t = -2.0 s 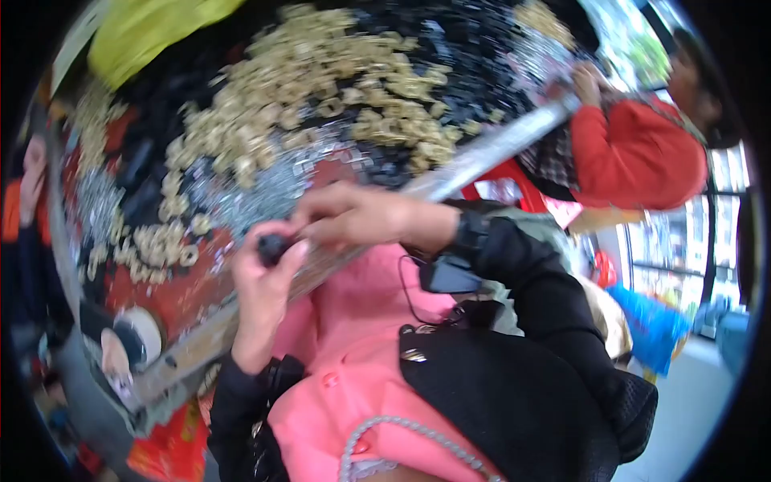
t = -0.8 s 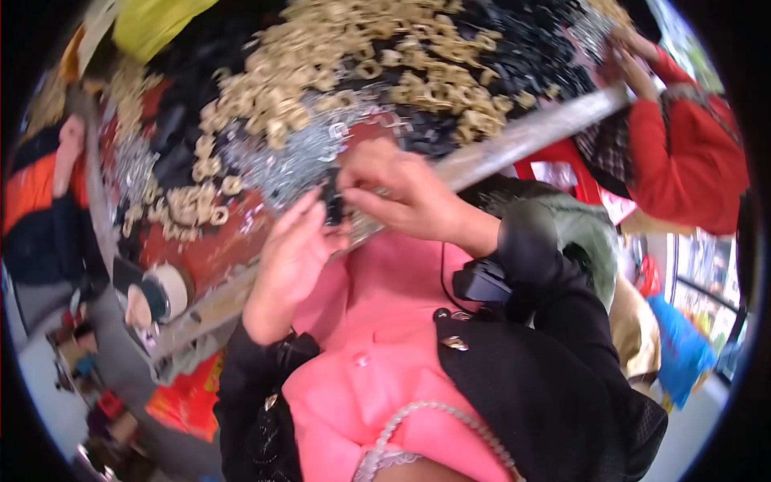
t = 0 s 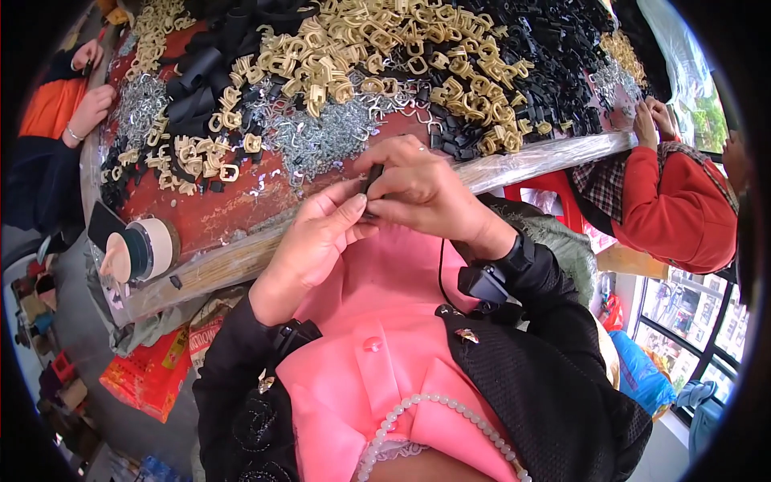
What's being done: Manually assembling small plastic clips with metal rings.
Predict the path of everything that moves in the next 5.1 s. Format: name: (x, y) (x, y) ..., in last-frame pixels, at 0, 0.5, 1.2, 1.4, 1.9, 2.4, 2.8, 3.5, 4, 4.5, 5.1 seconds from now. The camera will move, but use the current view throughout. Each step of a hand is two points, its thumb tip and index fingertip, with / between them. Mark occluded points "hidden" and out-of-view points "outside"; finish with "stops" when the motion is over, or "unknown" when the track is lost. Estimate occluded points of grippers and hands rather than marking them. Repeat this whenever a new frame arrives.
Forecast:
black plastic clip body: (371, 188) (360, 176) (326, 190) (333, 180) (322, 167) (310, 157) (351, 164) (373, 176) (381, 183) stops
small metal ring: hidden hidden hidden hidden hidden hidden hidden (386, 182) (388, 186) (386, 199) hidden
left hand: (356, 198)/(375, 190) (345, 180)/(363, 174) (309, 189)/(324, 179) (315, 181)/(333, 176) (305, 174)/(327, 166) (292, 171)/(315, 154) (334, 175)/(347, 157) (349, 184)/(368, 171) (356, 192)/(375, 180) (363, 199)/(381, 185) (364, 201)/(380, 189)
right hand: (380, 208)/(380, 199) (441, 122)/(439, 113) (416, 133)/(418, 127) (417, 135)/(419, 127) (395, 121)/(400, 114) (359, 161)/(361, 161) (386, 156)/(383, 162) (392, 174)/(395, 171) (409, 182)/(409, 174) (405, 199)/(401, 192) (396, 204)/(397, 188)

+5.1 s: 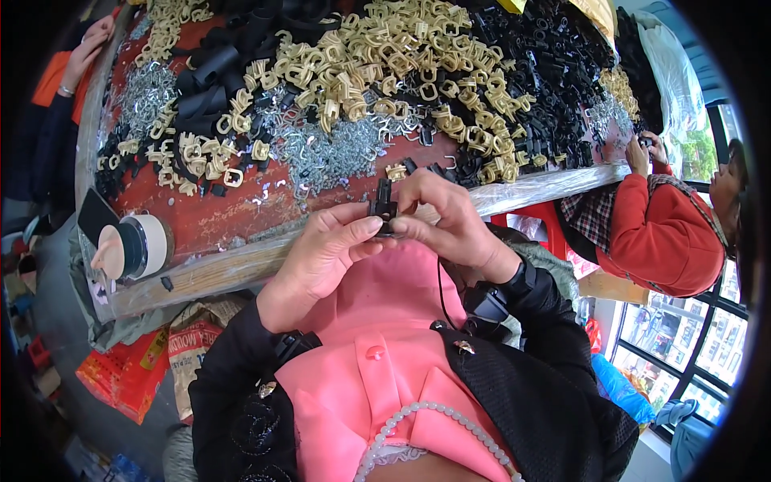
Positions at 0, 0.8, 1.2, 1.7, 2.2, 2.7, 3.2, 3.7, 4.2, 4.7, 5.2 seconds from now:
black plastic clip body: (383, 208) (373, 192) (390, 167) (380, 177) (393, 192) (398, 200) (371, 191) (365, 195) (366, 197) (366, 182) (384, 190)
beige plastic clip: hidden (450, 128) (412, 172) (406, 190) (407, 194) (399, 210) (371, 200) (366, 204) (367, 204) (370, 190) hidden
small black plastic button: hidden hidden hidden hidden hidden hidden hidden hidden hidden (395, 173) (388, 187)
left hand: (371, 220)/(385, 210) (361, 204)/(371, 195) (380, 183)/(394, 170) (367, 190)/(385, 177) (378, 204)/(392, 190) (380, 212)/(397, 203) (358, 198)/(372, 199) (360, 205)/(369, 197) (363, 206)/(369, 197) (363, 197)/(367, 185) (374, 195)/(386, 183)
right hand: (400, 225)/(403, 210) (461, 129)/(464, 130) (427, 170)/(421, 176) (420, 199)/(417, 183) (424, 184)/(432, 185) (409, 201)/(417, 201) (430, 173)/(432, 161) (408, 164)/(410, 156) (396, 159)/(400, 148) (404, 170)/(402, 180) (390, 199)/(396, 176)

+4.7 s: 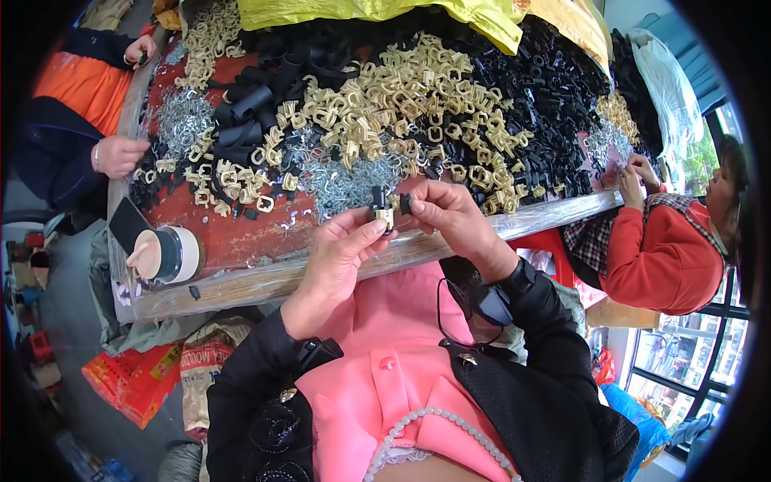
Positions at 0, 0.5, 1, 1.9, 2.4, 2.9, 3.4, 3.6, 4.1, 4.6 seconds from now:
black plastic clip body: (381, 211) (396, 218) (384, 215) (369, 210) (367, 214) (367, 210) (338, 193) (346, 197) (379, 223) (363, 225)
small black plastic button: (406, 204) (400, 215) (388, 212) hidden hidden hidden hidden hidden hidden hidden
black cylindrical housing with strap: hidden hidden hidden hidden (385, 85) (469, 49) (427, 113) (416, 130) (395, 195) (403, 216)
left hand: (379, 223)/(382, 214) (388, 221)/(398, 212) (375, 217)/(391, 214) (356, 219)/(365, 207) (356, 220)/(366, 214) (355, 216)/(364, 208) (331, 209)/(338, 191) (327, 209)/(335, 193) (364, 223)/(374, 209) (365, 223)/(371, 213)
right hand: (413, 201)/(412, 210) (401, 225)/(406, 206) (400, 215)/(398, 198) (352, 94)/(349, 60) (399, 85)/(399, 63) (458, 43)/(440, 40) (410, 94)/(430, 108) (403, 100)/(417, 119) (398, 156)/(392, 175) (395, 182)/(400, 199)

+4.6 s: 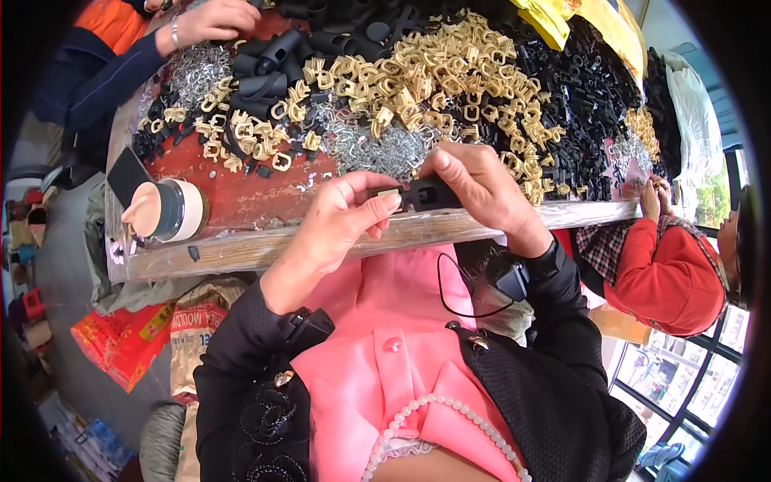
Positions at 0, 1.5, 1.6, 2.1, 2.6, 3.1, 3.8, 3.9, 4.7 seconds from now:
black cylindrical housing with strap: (436, 194) (436, 229) (439, 229) (429, 245) (555, 300) hidden hidden hidden hidden
black plastic clip body: hidden hidden hidden hidden hidden hidden (444, 189) (432, 193) (381, 188)
left hand: (394, 196)/(399, 186) (414, 212)/(415, 196) (415, 204)/(422, 193) (424, 158)/(443, 155) (438, 179)/(435, 155) (438, 184)/(440, 171) (449, 205)/(445, 174) (439, 207)/(436, 177) (408, 198)/(405, 190)
right hand: (436, 157)/(433, 176) (434, 268)/(389, 203) (427, 262)/(403, 197) (418, 271)/(408, 233) (549, 312)/(538, 296) (564, 126)/(567, 114) (452, 187)/(441, 184) (437, 203)/(427, 200) (434, 169)/(437, 179)

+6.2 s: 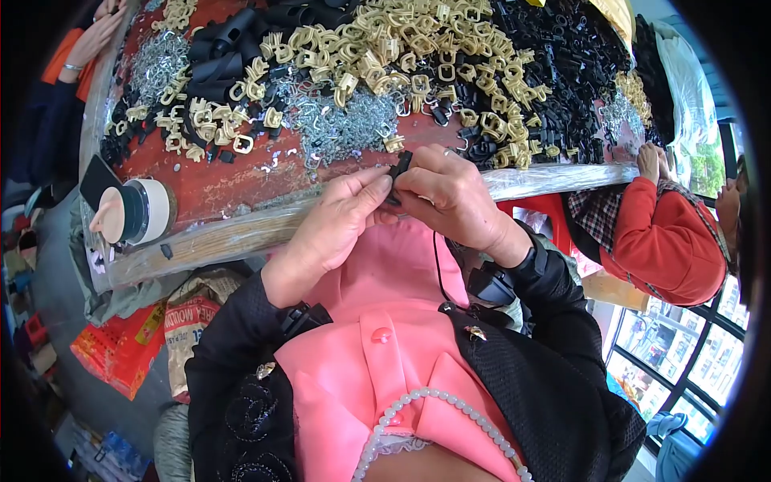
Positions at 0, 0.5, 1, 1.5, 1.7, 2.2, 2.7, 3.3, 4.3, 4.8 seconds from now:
black plastic clip body: (398, 176) (395, 167) (379, 163) (401, 127) (398, 127) (399, 142) (404, 156) (415, 173) (381, 151) (390, 154)
small metal ring: hidden hidden hidden (421, 140) (415, 142) (415, 168) (410, 164) (415, 188) hidden hidden
beige plastic clip: hidden hidden hidden hidden hidden hidden hidden (480, 127) (443, 116) (432, 141)
left hand: (388, 177)/(409, 173) (382, 172)/(399, 167) (366, 166)/(382, 163) (388, 132)/(404, 125) (384, 132)/(401, 126) (379, 146)/(396, 144) (381, 160)/(399, 154) (396, 182)/(409, 172) (367, 163)/(377, 158) (377, 165)/(386, 160)
right hand: (409, 194)/(406, 185) (423, 168)/(422, 160) (437, 119)/(442, 116) (434, 137)/(431, 144) (425, 145)/(419, 151) (423, 162)/(429, 156) (425, 163)/(425, 168) (431, 188)/(437, 183) (433, 121)/(438, 117) (447, 124)/(436, 135)

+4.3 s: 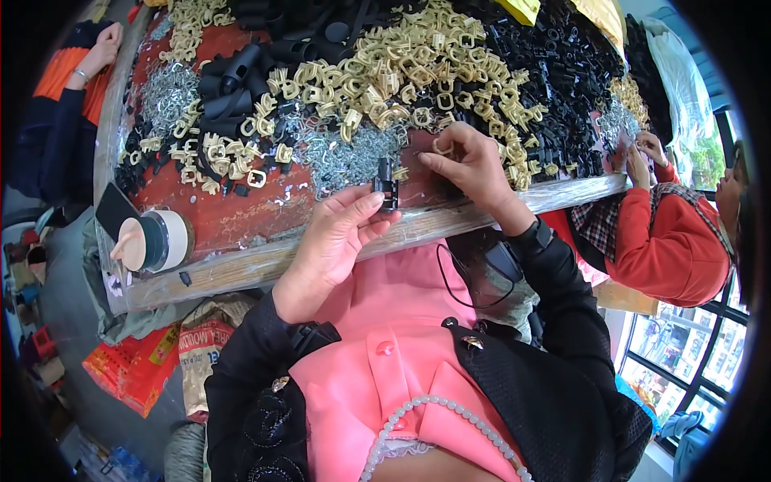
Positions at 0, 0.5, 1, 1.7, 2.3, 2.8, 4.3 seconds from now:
black plastic clip body: (385, 186) (394, 188) (398, 189) (405, 198) (408, 203) (370, 188) hidden
beige plastic clip: (443, 146) (433, 173) (419, 193) (419, 203) (409, 212) (370, 196) hidden
left hand: (373, 198)/(382, 192) (383, 199)/(391, 193) (385, 203)/(396, 188) (387, 206)/(400, 194) (394, 207)/(406, 203) (361, 197)/(372, 193) unknown
right hand: (434, 151)/(438, 147) (446, 157)/(436, 167) (431, 186)/(422, 192) (434, 197)/(434, 196) (420, 197)/(423, 192) (422, 153)/(423, 146) (449, 148)/(450, 132)

